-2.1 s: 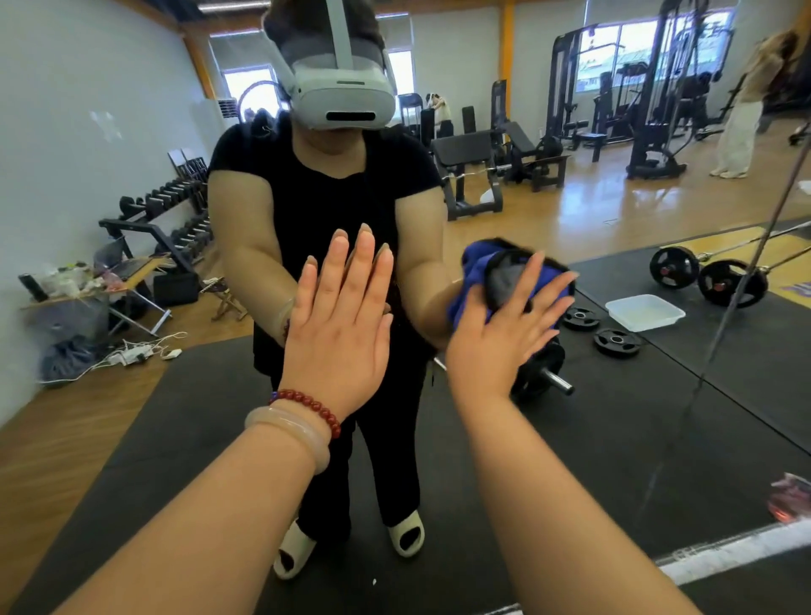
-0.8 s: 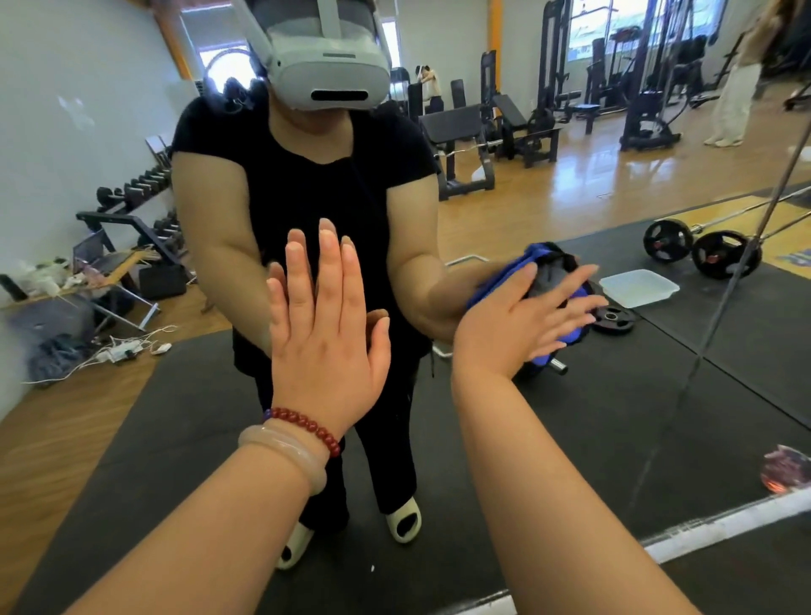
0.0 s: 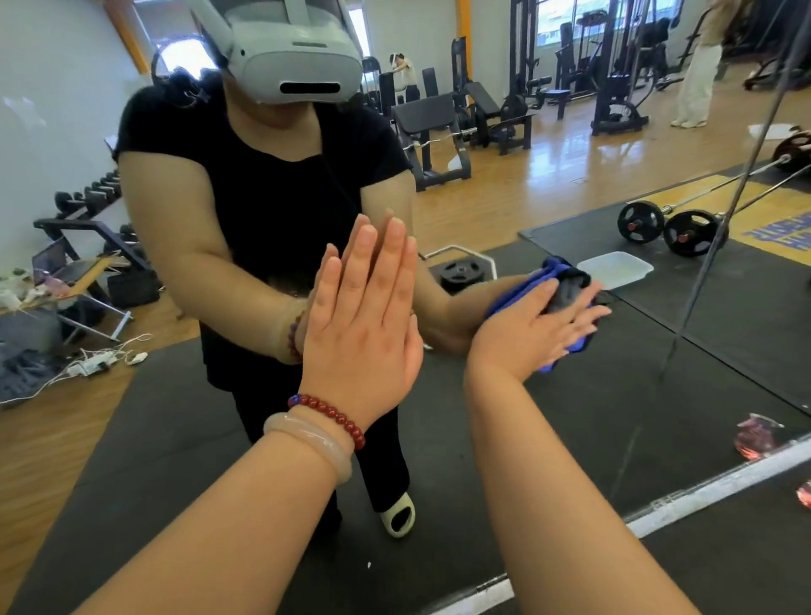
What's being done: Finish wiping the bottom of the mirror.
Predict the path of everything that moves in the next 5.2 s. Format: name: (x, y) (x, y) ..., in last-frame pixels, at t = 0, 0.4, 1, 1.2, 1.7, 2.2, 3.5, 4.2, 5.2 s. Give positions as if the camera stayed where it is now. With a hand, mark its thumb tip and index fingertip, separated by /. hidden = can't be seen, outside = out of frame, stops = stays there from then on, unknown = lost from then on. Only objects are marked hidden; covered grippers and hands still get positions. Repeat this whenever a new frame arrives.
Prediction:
blue and grey cleaning cloth: (545, 308) (594, 277) (534, 294) (530, 280) (537, 291) (502, 310) (279, 364) (392, 376) (89, 346)
left hand: (408, 308)/(404, 230) (409, 311)/(405, 238) (392, 330)/(390, 253) (386, 333)/(384, 259) (359, 340)/(356, 266) (302, 352)/(289, 275) (180, 362)/(144, 286) (122, 387)/(90, 313) outside
right hand: (551, 280)/(591, 286) (606, 254)/(652, 248) (529, 268)/(581, 258) (512, 262)/(568, 235) (514, 275)/(566, 239) (490, 297)/(546, 281) (233, 363)/(280, 308) (382, 363)/(437, 371) (31, 338)/(100, 277)

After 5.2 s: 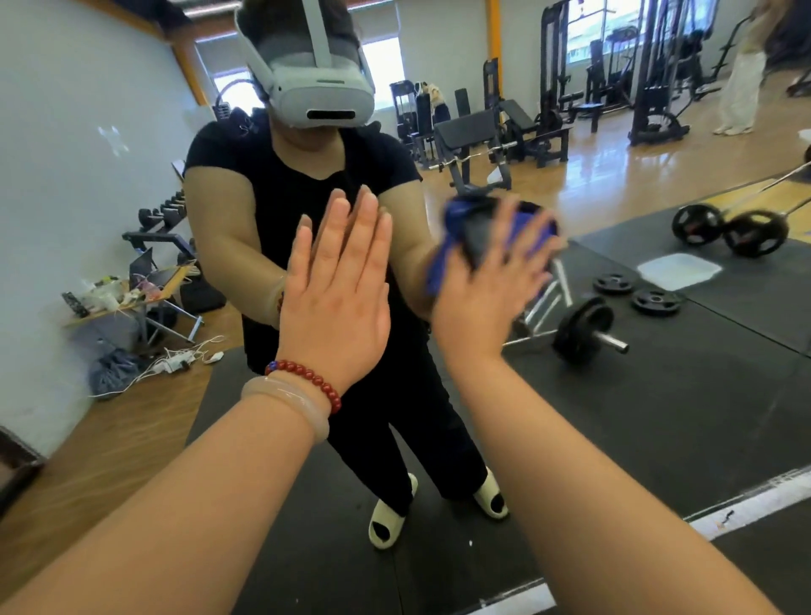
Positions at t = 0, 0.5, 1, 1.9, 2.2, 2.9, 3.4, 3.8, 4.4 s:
blue and grey cleaning cloth: (492, 246) (475, 286) (444, 326) (408, 318) (325, 257) (282, 342) (270, 312) (276, 307) (231, 278)
left hand: (379, 278)/(377, 205) (355, 309)/(352, 240) (345, 320)/(351, 252) (326, 322)/(312, 247) (243, 346)/(199, 277) (196, 351)/(134, 296) (207, 344)/(136, 295) (298, 346)/(276, 289) (267, 305)/(230, 238)
right hand: (453, 241)/(509, 197) (463, 273)/(524, 267) (430, 311)/(490, 305) (384, 359)/(362, 302) (326, 307)/(258, 259) (315, 366)/(241, 362) (283, 336)/(204, 299) (280, 303)/(240, 223) (277, 304)/(252, 211)

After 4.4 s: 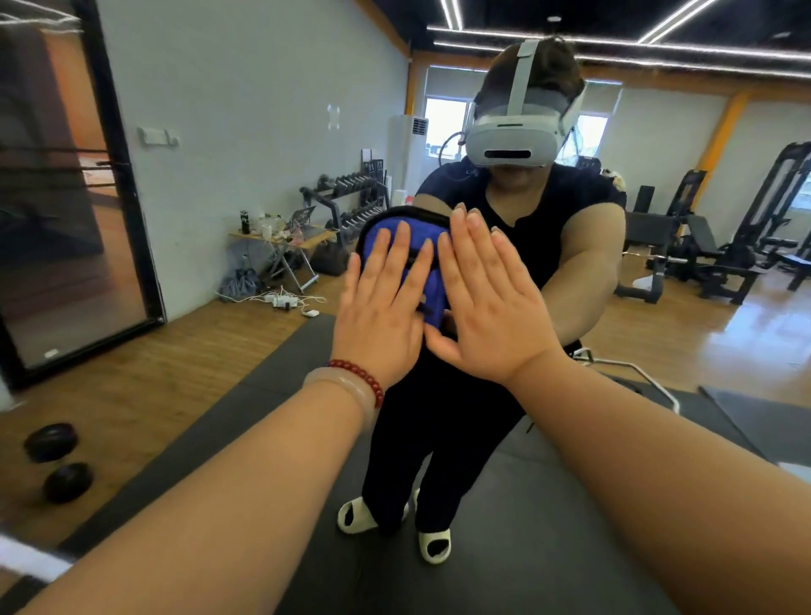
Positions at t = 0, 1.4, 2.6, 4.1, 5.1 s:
blue and grey cleaning cloth: (404, 266) (215, 257) (108, 256) (43, 233) (2, 229)
left hand: (416, 300)/(422, 237) (248, 260)/(201, 225) (111, 239)/(70, 239) (49, 221)/(6, 212) (25, 225)/outside
right hand: (427, 303)/(451, 224) (263, 253)/(244, 192) (228, 247)/(211, 189) (123, 228)/(97, 178) (60, 256)/(42, 203)

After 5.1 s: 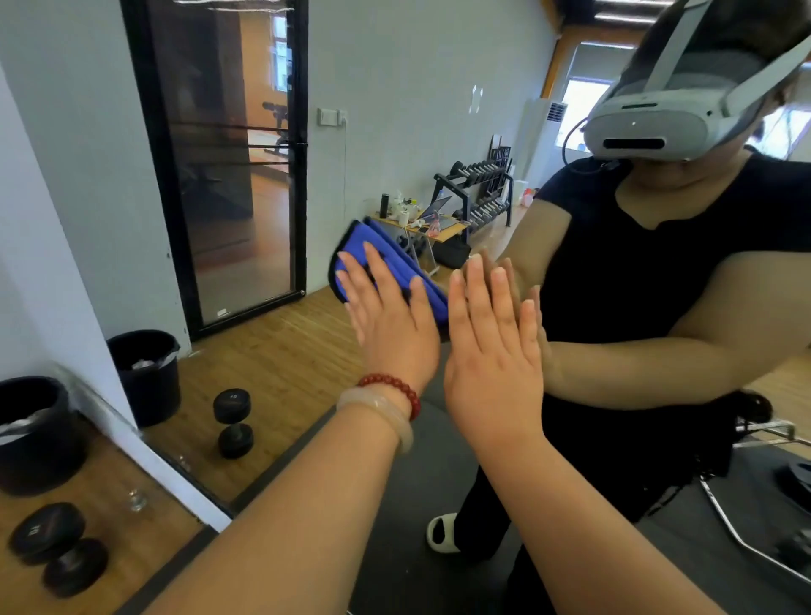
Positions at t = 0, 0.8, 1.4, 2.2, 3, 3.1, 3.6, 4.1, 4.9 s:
blue and grey cleaning cloth: (387, 276) (350, 255) (360, 264) (284, 241) (231, 202) (229, 201) (189, 180) (200, 207) (204, 220)
left hand: (411, 275)/(362, 239) (369, 248)/(326, 217) (376, 259)/(332, 230) (298, 233)/(262, 210) (243, 197)/(210, 175) (240, 196)/(208, 172) (200, 174)/(171, 150) (214, 204)/(181, 178) (217, 207)/(182, 188)
right hand: (470, 330)/(472, 264) (451, 326)/(466, 265) (452, 325)/(471, 265) (374, 308)/(385, 244) (313, 255)/(312, 202) (313, 254)/(312, 203) (241, 243)/(244, 193) (239, 240)/(242, 190) (225, 247)/(242, 196)

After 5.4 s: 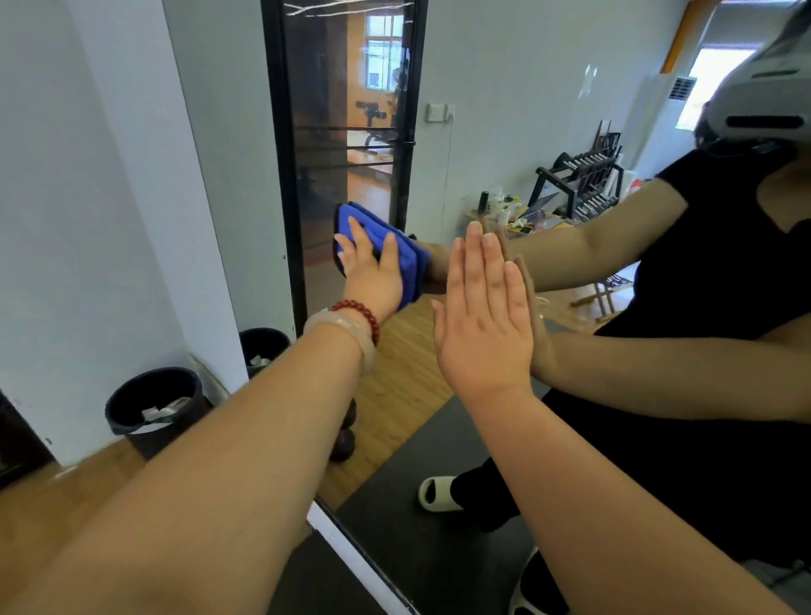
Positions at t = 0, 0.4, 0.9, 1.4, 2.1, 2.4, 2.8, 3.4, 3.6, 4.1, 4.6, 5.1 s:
blue and grey cleaning cloth: (378, 255) (366, 239) (329, 190) (292, 190) (259, 173) (259, 183) (238, 181) (228, 175) (227, 175) (202, 156) (206, 158) (222, 180)
left hand: (390, 234)/(351, 216) (376, 221)/(340, 209) (340, 179)/(310, 158) (308, 189)/(277, 158) (275, 171)/(245, 144) (280, 191)/(251, 152) (248, 178)/(224, 153) (237, 166)/(214, 146) (240, 172)/(216, 147) (209, 145)/(186, 126) (214, 151)/(191, 133) (231, 173)/(208, 157)
right hand: (440, 292)/(469, 232) (432, 285)/(462, 229) (382, 256)/(386, 196) (336, 244)/(338, 188) (302, 227)/(315, 181) (295, 227)/(312, 181) (250, 195)/(260, 146) (238, 181)/(234, 133) (231, 177)/(232, 131) (190, 160)/(203, 111) (191, 158)/(204, 113) (238, 206)/(242, 160)

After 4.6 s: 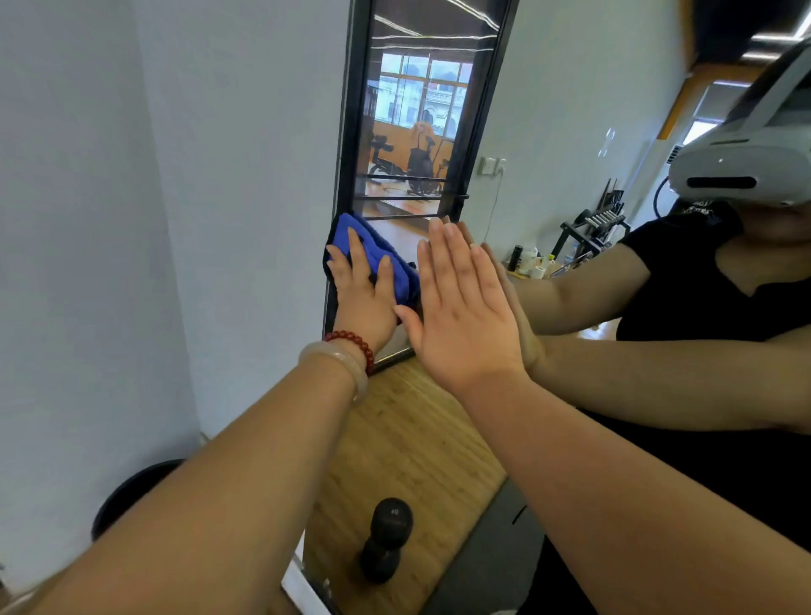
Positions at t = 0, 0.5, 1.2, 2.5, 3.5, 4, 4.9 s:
blue and grey cleaning cloth: (369, 265) (398, 305) (424, 301) (535, 408) (721, 466) (794, 546) outside
left hand: (386, 259)/(349, 226) (417, 298)/(376, 266) (435, 297)/(396, 266) (564, 402)/(517, 358) (770, 507)/(760, 426) outside outside
right hand: (399, 295)/(433, 225) (467, 379)/(492, 308) (515, 418)/(537, 346) (654, 495)/(693, 416) outside outside outside

